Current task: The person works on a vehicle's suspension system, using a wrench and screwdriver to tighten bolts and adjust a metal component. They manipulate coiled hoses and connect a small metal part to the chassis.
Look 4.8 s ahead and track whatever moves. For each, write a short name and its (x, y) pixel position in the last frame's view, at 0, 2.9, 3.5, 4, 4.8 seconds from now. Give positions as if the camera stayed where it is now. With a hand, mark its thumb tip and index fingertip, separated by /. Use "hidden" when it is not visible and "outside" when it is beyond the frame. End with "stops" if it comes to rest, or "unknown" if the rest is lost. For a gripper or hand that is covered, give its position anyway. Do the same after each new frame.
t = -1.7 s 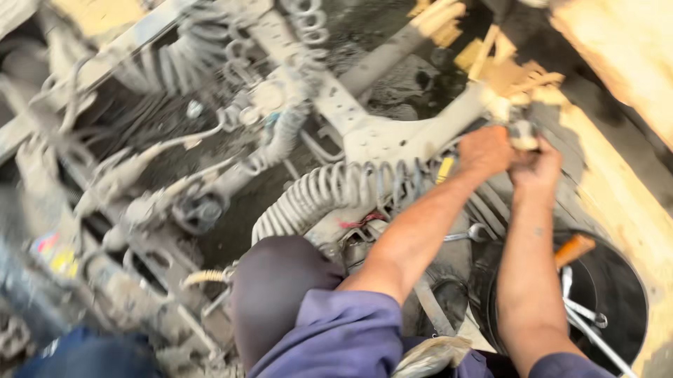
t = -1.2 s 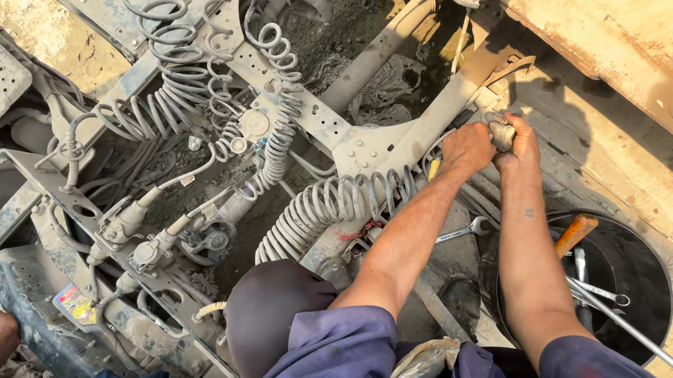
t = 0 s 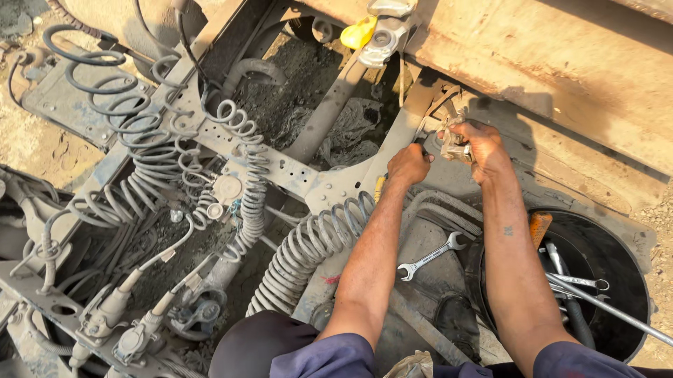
shiny air coupling with red tab: hidden (633, 147) (444, 142) (459, 135) (479, 143)
coiled air hose with yellow sleeve: (321, 233) (311, 227) (307, 236) (308, 241) (315, 242)
left hand: (432, 157)/(422, 158) (430, 162)/(428, 163) (413, 158)/(416, 144) (430, 154)/(424, 145) (449, 163)/(441, 156)
right hand: (451, 122)/(446, 122) (575, 137)/(591, 97) (458, 132)/(450, 135) (479, 128)/(470, 130) (489, 136)/(485, 134)

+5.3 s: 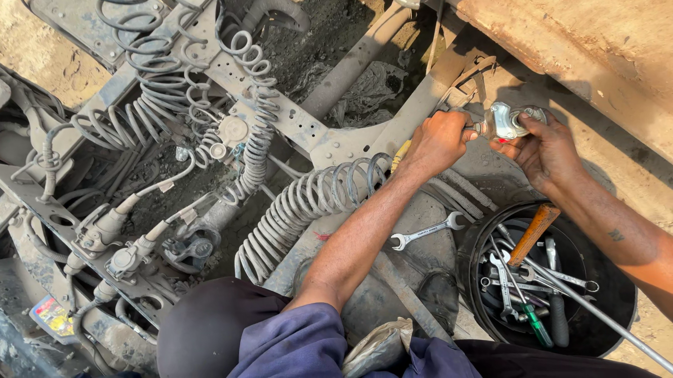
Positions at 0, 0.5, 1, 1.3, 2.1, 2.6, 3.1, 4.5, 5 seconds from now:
shiny air coupling with red tab: (514, 121) (510, 125) (508, 126) (517, 124) (516, 130) (515, 140) (511, 142) (531, 153) (522, 150)
left hand: (477, 134)/(468, 128) (471, 139)/(467, 133) (469, 137)/(467, 128) (478, 138)/(475, 130) (476, 141)/(477, 133) (484, 146)/(481, 136) (475, 142)/(475, 133) (489, 160)/(489, 146) (486, 156)/(486, 146)
right hand: (525, 113)/(521, 109) (524, 121)/(520, 111) (510, 144)/(520, 103) (522, 136)/(531, 112) (524, 128)/(527, 120) (528, 125)/(530, 122) (512, 161)/(511, 128) (536, 136)/(527, 156) (536, 135)/(531, 140)

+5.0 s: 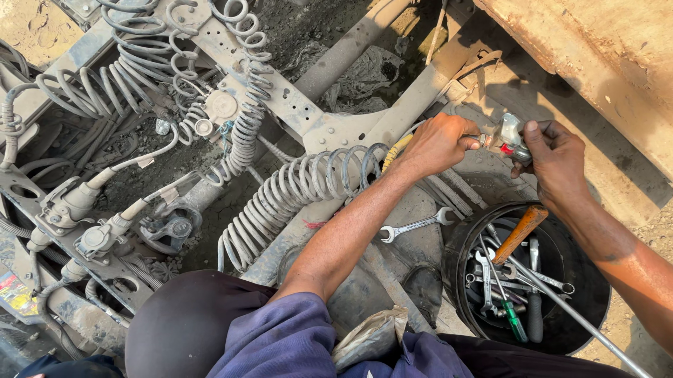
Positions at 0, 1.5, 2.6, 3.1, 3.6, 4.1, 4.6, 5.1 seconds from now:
shiny air coupling with red tab: (512, 142) (514, 138) (515, 118) (514, 121) (507, 137) (502, 146) (502, 155) (494, 154)
left hand: (477, 144)/(478, 135) (476, 139)/(476, 125) (474, 125)/(473, 111) (471, 128)/(474, 123) (464, 135)/(473, 126) (460, 141)/(467, 136) (450, 148)/(462, 139) (460, 151)/(458, 143)
right hand: (528, 128)/(521, 133) (524, 137)/(533, 117) (519, 146)/(531, 110) (524, 138)/(534, 107) (527, 120)/(523, 130) (532, 164)/(517, 130) (515, 153)/(510, 152) (505, 152)/(497, 151)

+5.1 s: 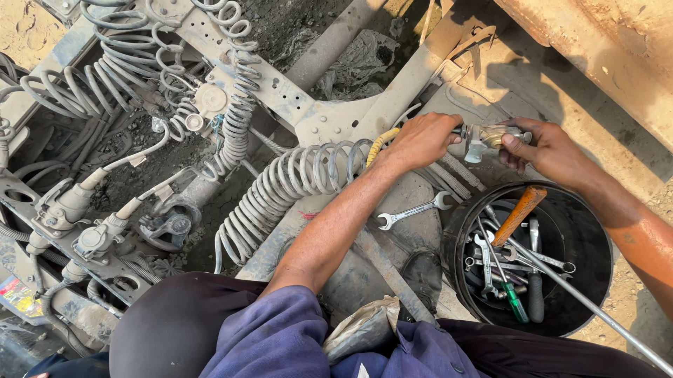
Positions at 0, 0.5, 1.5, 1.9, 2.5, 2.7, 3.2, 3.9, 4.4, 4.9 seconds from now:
shiny air coupling with red tab: (492, 140) (490, 140) (476, 139) (463, 145) (463, 153) (468, 158) (472, 150) (473, 154) (467, 157) (417, 142)
coiled air hose with yellow sleeve: (305, 171) (304, 171) (305, 165) (304, 170) (306, 171) (312, 171) (309, 167) (312, 166) (306, 170) (287, 156)
green-handled screwdriver: (507, 285) (507, 285) (507, 285) (507, 285) (507, 285) (507, 285) (523, 289) (569, 231) (517, 193) (449, 169)
left hand: (457, 139)/(455, 131) (463, 140)/(459, 133) (445, 138)/(448, 122) (439, 144)/(439, 131) (437, 158)/(441, 140) (443, 158)/(448, 142) (444, 153)/(452, 137) (444, 153)/(454, 137) (441, 158)/(443, 143) (395, 139)/(399, 127)
right hand: (503, 138)/(495, 136) (498, 148)/(497, 130) (494, 154)/(500, 129) (456, 222)/(453, 211) (440, 232)/(449, 226) (510, 248)/(519, 251) (517, 307)/(531, 293) (561, 251)/(559, 225) (509, 217)/(509, 194) (448, 185)/(445, 165)

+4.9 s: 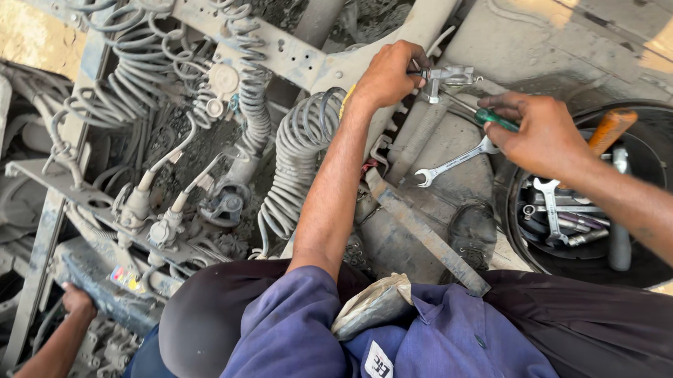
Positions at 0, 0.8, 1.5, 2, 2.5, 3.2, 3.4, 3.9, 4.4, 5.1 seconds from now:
shiny air coupling with red tab: (449, 79) (403, 57) (400, 63) (401, 68) (388, 71) (384, 71) (383, 70) (386, 71) (395, 72) (393, 72)
coiled air hose with yellow sleeve: (305, 126) (299, 137) (297, 138) (296, 138) (296, 133) (293, 135) (291, 136) (289, 122) (290, 160) (306, 144)
double open-ended steel wrench: (457, 161) (457, 161) (457, 161) (457, 161) (457, 161) (450, 163) (448, 164) (393, 134) (361, 37) (369, 28)
green-handled screwdriver: (482, 114) (407, 64) (398, 72) (405, 69) hidden hidden hidden (400, 79) hidden hidden
left hand: (421, 80)/(424, 66) (386, 62)/(381, 51) (382, 66)/(378, 53) (377, 72)/(380, 55) (420, 144)/(417, 135) (479, 160)/(475, 146) (468, 160)/(463, 143) (418, 130)/(404, 140) (368, 4)/(374, 29) outside
right hand: (489, 128)/(485, 102) (424, 52)/(426, 52) (412, 64)/(415, 61) (412, 80)/(412, 66) (397, 71)/(403, 69) (393, 58)/(400, 55) (396, 60)/(402, 59) (402, 59)/(405, 71) (405, 72)/(410, 77) (417, 80)/(415, 72)

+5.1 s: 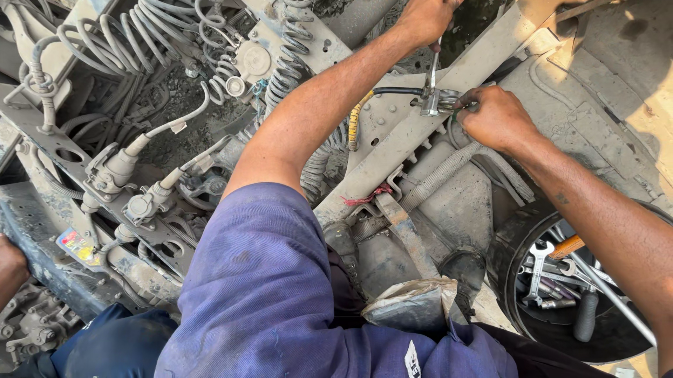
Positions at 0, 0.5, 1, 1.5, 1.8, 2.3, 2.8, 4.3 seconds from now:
coiled air hose with yellow sleeve: (331, 145) (340, 147) (334, 153) (311, 176) (307, 178) (324, 131) (307, 128) (302, 178)
double open-ended steel wrench: (435, 53) (441, 52) (449, 52) (456, 60) (456, 74) (448, 126) (431, 146) (412, 64)
green-handled screwdriver: hidden (461, 115) (469, 117) (469, 122) (484, 131) (493, 126) (496, 120) (484, 128)
left hand: outside/(470, 3) outside/(479, 4) (501, 0)/outside (492, 55)/(486, 27) (468, 83)/(478, 40) (454, 140)/(468, 114) (412, 175)/(418, 166) (431, 3)/(435, 12)
right hand: (463, 116)/(460, 107) (463, 120)/(465, 99) (457, 134)/(447, 98) (456, 134)/(442, 101) (454, 135)/(448, 103) (443, 148)/(418, 82) (456, 135)/(415, 84) (460, 136)/(423, 89)

